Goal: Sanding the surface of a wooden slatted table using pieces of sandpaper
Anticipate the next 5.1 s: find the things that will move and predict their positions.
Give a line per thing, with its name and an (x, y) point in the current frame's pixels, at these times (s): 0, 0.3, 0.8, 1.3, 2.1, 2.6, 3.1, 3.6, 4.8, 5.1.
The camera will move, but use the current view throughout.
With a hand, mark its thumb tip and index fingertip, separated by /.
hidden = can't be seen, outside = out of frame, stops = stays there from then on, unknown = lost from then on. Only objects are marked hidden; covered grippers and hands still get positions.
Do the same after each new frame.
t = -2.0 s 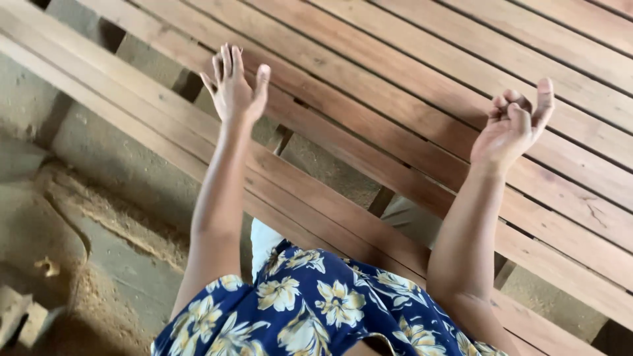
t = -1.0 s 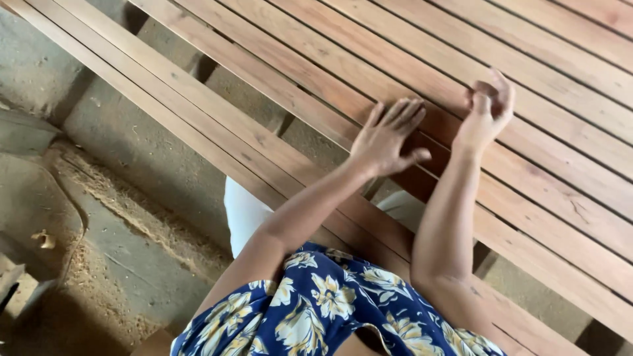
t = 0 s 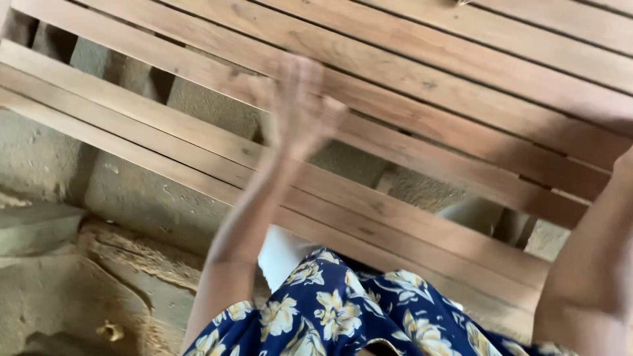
small folded maroon sandpaper piece: (429, 116) (375, 101) (283, 32) (536, 103) (526, 117) (354, 53) (620, 131) (533, 49) (491, 81) (564, 106)
left hand: (343, 107)/(314, 60) (348, 97)/(357, 53) outside outside outside (301, 28)/outside (302, 25)/outside (298, 20)/outside (278, 5)/(264, 0) (286, 10)/(269, 3)
right hand: (626, 122)/(620, 116) (429, 103)/(441, 73) (252, 68)/(253, 52) (495, 100)/(528, 89) (519, 109)/(534, 99) (324, 76)/(355, 47) (600, 133)/(594, 119) (519, 67)/(518, 39) (443, 100)/(473, 75) (385, 101)/(429, 78)

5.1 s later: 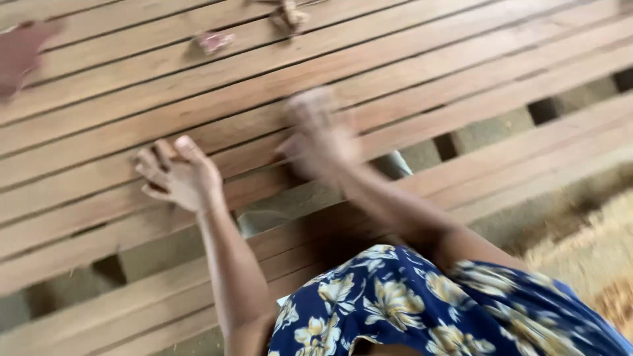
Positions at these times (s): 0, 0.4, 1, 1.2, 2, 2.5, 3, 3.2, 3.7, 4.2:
small folded maroon sandpaper piece: (411, 62) (479, 41) (475, 90) (270, 140) hidden hidden hidden (167, 235) (245, 200) (309, 170)
left hand: (178, 140)/(157, 143) (182, 137)/(156, 142) (183, 138)/(156, 139) (183, 141)/(157, 141) (278, 163)/(248, 137) (279, 168)/(228, 158) (338, 168)/(278, 149) (207, 194)/(169, 212) (280, 176)/(235, 168) (360, 190)/(325, 154)
right hand: (301, 141)/(316, 105) (469, 51)/(488, 33) (441, 111)/(454, 85) (276, 181)/(260, 142) (280, 110)/(258, 95) (309, 49)/(295, 40) (304, 62)/(286, 43) (302, 66)/(284, 45) (299, 68)/(281, 47) (299, 68)/(281, 51)

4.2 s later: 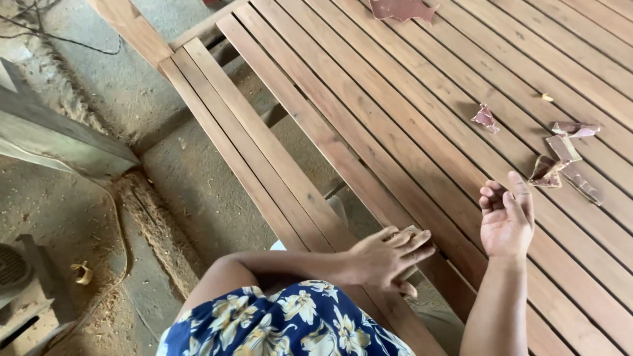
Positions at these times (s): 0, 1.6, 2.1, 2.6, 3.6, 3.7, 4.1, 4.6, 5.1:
left hand: (418, 295)/(436, 248) (351, 131)/(353, 129) (359, 206)/(387, 183) (441, 332)/(437, 303) (441, 252)/(459, 228) (448, 248)/(459, 222) (483, 294)/(514, 259) (403, 199)/(402, 162) (414, 244)/(417, 194)
right hand: (506, 195)/(512, 175) (513, 194)/(522, 175) (503, 196)/(511, 177) (507, 195)/(509, 177) (502, 194)/(507, 173) (502, 188)/(508, 166) (502, 185)/(503, 171) (489, 197)/(496, 176) (503, 167)/(503, 166)

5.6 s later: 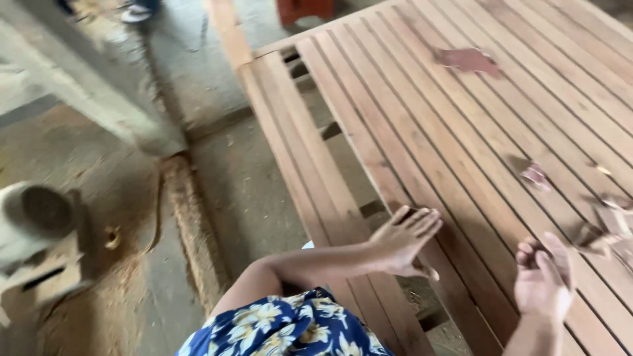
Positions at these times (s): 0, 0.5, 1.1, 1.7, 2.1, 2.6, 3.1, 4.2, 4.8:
small folded maroon sandpaper piece: hidden hidden hidden (425, 214) (360, 116) (504, 303) (390, 173) (393, 200) (371, 169)
left hand: (439, 272)/(441, 216) (449, 234)/(435, 187) (456, 269)/(458, 218) (389, 137)/(379, 118) (346, 125)/(340, 131) (337, 122)/(342, 134) (335, 124)/(345, 134) (332, 133)/(347, 144) (337, 117)/(340, 128)
right hand: (539, 255)/(548, 234) (539, 258)/(546, 240) (540, 254)/(545, 237) (413, 233)/(423, 211) (355, 132)/(361, 117) (484, 306)/(510, 293) (389, 185)/(391, 173) (395, 219)/(392, 196) (376, 178)/(369, 160)

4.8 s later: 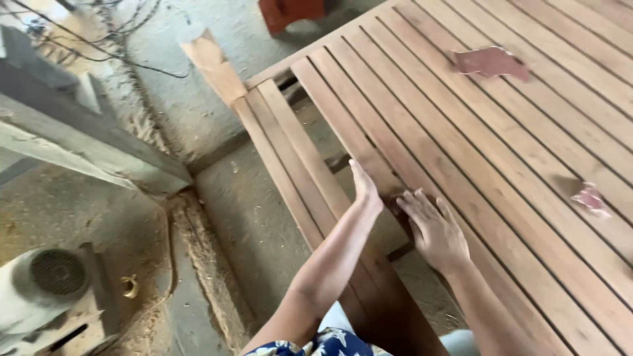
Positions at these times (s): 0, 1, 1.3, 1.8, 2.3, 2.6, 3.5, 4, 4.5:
small folded maroon sandpaper piece: (400, 206) hidden hidden hidden hidden (366, 150) hidden hidden hidden
left hand: (355, 151)/(358, 156) (479, 265)/(442, 205) (454, 203)/(417, 167) (464, 292)/(465, 239) (465, 269)/(447, 205) (402, 158)/(372, 130) (449, 257)/(433, 199) (433, 264)/(439, 224) (447, 299)/(461, 256)
right hand: (407, 216)/(396, 196) (480, 204)/(472, 181) (485, 196)/(476, 173) (487, 201)/(483, 179) (488, 203)/(480, 181) (489, 197)/(483, 182) (483, 202)/(477, 181) (493, 195)/(476, 184) (496, 198)/(478, 184)

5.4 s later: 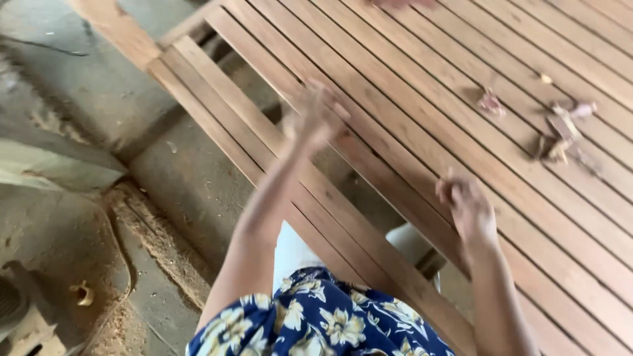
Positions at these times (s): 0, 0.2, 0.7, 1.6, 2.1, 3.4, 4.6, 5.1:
small folded maroon sandpaper piece: hidden hidden (446, 232) (446, 232) (446, 232) (456, 222) (428, 140) (513, 197)
left hand: (348, 120)/(334, 94) (364, 142)/(343, 110) (366, 148)/(375, 116) unknown
right hand: (450, 186)/(448, 174) (487, 279)/(490, 264) (496, 282)/(499, 264) (515, 278)/(507, 247) (501, 334)/(511, 308) (432, 255)/(442, 234) (398, 176)/(430, 155) (470, 214)/(502, 199)

